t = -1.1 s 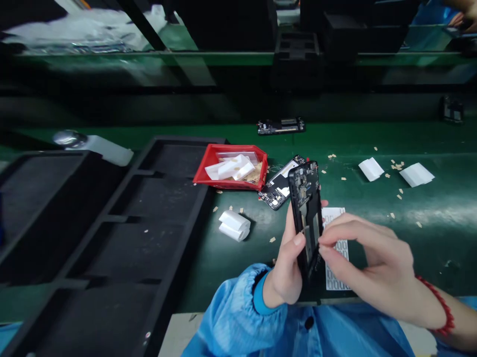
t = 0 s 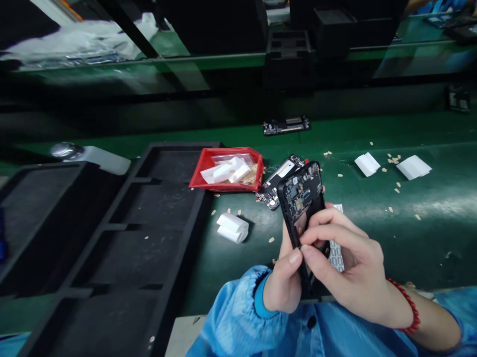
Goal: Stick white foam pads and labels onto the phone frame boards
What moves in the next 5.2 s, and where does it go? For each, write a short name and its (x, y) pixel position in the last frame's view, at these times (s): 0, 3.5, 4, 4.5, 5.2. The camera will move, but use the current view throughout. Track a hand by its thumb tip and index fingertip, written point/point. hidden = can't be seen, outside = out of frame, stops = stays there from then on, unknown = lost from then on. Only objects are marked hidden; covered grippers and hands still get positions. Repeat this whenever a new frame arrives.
black phone frame board: (304, 220) hidden hidden hidden (376, 119)
black phone frame board: (287, 126) hidden hidden (294, 236) (286, 230)

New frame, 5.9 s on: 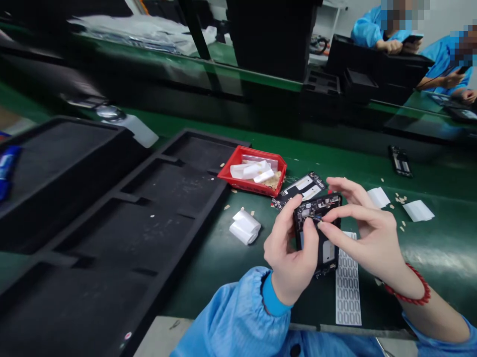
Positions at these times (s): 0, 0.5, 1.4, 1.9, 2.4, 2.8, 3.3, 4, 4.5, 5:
black phone frame board: (318, 233) (318, 229) (319, 228) (318, 229) (316, 229) (321, 239) (311, 222) (335, 240) (336, 242) (329, 242)
white label sheet: (347, 283) (347, 283) (347, 283) (347, 283) (347, 283) (347, 283) (352, 276) (359, 258) (359, 262) (352, 262)
left hand: (306, 221)/(299, 196) (303, 224)/(292, 199) (307, 224)/(297, 200) (308, 222)/(298, 200) (307, 222)/(297, 199) (302, 215)/(297, 190) (302, 201)/(308, 197) (341, 228)/(343, 230) (344, 231)/(347, 235) (340, 228)/(341, 230)
right hand: (321, 221)/(323, 225) (322, 218)/(321, 225) (321, 220)/(324, 231) (321, 220)/(321, 228) (327, 223)/(322, 225) (318, 213)/(332, 214) (347, 251)/(345, 227) (364, 235)/(360, 230) (370, 234)/(365, 233) (378, 243)/(379, 250)

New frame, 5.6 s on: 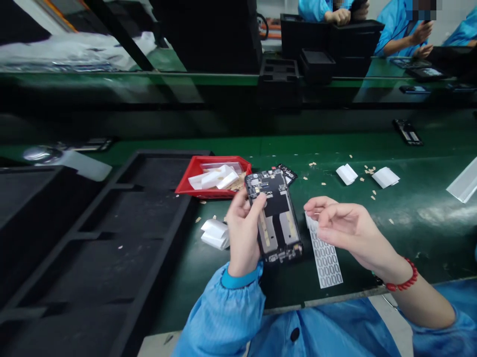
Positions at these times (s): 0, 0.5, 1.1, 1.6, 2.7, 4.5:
black phone frame board: (274, 216) (295, 232) (294, 232) (297, 236) (295, 232) (292, 229)
left hand: (268, 192)/(255, 186) (296, 212)/(277, 190) (295, 213)/(290, 193) (302, 217)/(301, 194) (294, 235)/(305, 198) (292, 229)/(289, 194)
right hand: (314, 238)/(321, 237) (288, 236)/(289, 238) (293, 238)/(291, 239) (294, 235)/(294, 241) (292, 225)/(300, 232) (290, 236)/(296, 236)

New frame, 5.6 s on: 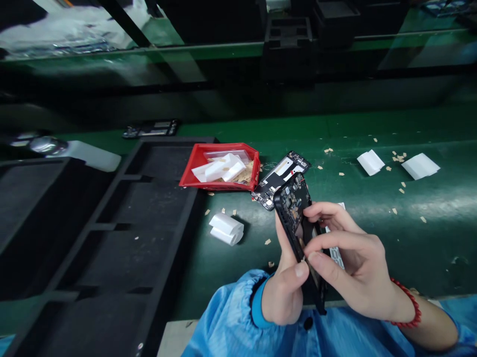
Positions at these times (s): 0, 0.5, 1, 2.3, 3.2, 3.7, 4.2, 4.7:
black phone frame board: (301, 233) (304, 231) (299, 245) hidden (335, 118) stops
black phone frame board: (151, 129) (151, 129) (151, 129) (151, 129) (220, 120) hidden hidden hidden
left hand: (298, 256)/(290, 200) (313, 259)/(291, 199) unknown
right hand: (306, 257)/(303, 262) (303, 254)/(306, 258) (319, 238)/(324, 203) unknown

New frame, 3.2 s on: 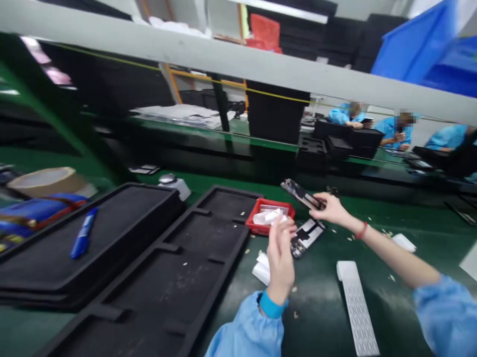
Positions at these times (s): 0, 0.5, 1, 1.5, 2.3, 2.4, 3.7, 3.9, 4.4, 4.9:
black phone frame board: (303, 195) outside outside (420, 307) (365, 290) (363, 294) (321, 316) (336, 300) (348, 296) (353, 296)
left hand: (286, 233)/(291, 224) outside outside (389, 314)/(392, 312) (342, 296)/(348, 296) (335, 293)/(340, 294) (297, 285)/(286, 270) (313, 288)/(304, 266) (326, 295)/(320, 270) (332, 293)/(320, 268)
right hand: (309, 210)/(310, 201) outside outside (386, 305)/(386, 305) (349, 294)/(353, 302) (350, 288)/(355, 299) (323, 236)/(321, 240) (341, 286)/(345, 289) (341, 290)/(345, 299) (345, 285)/(351, 293)

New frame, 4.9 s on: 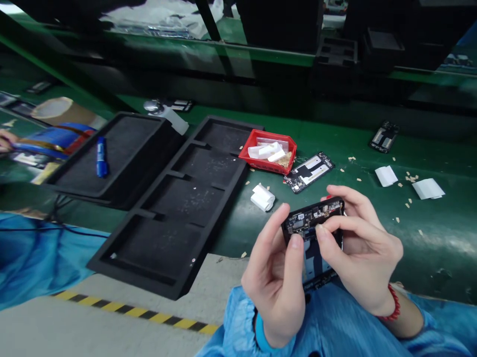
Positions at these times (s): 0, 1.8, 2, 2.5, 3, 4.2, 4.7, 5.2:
black phone frame board: (315, 243) (308, 228) (318, 216) (325, 225) (323, 226) (329, 249) (333, 250) (343, 228)
white label sheet: hidden (348, 237) (347, 239) (345, 243) (345, 245) (358, 235) stops
left hand: (296, 233)/(281, 208) (305, 215)/(293, 182) (330, 211)/(333, 201) (337, 217)/(339, 220) (335, 216)/(338, 221) (329, 231)/(340, 201) (332, 216)/(338, 223) (338, 251)/(355, 209)
right hand: (317, 226)/(318, 237) (360, 205)/(358, 201) (363, 212)/(363, 212) (365, 220)/(363, 223) (366, 223)/(359, 222) (339, 210)/(339, 216) (340, 232)/(341, 243) (350, 247)/(363, 266)

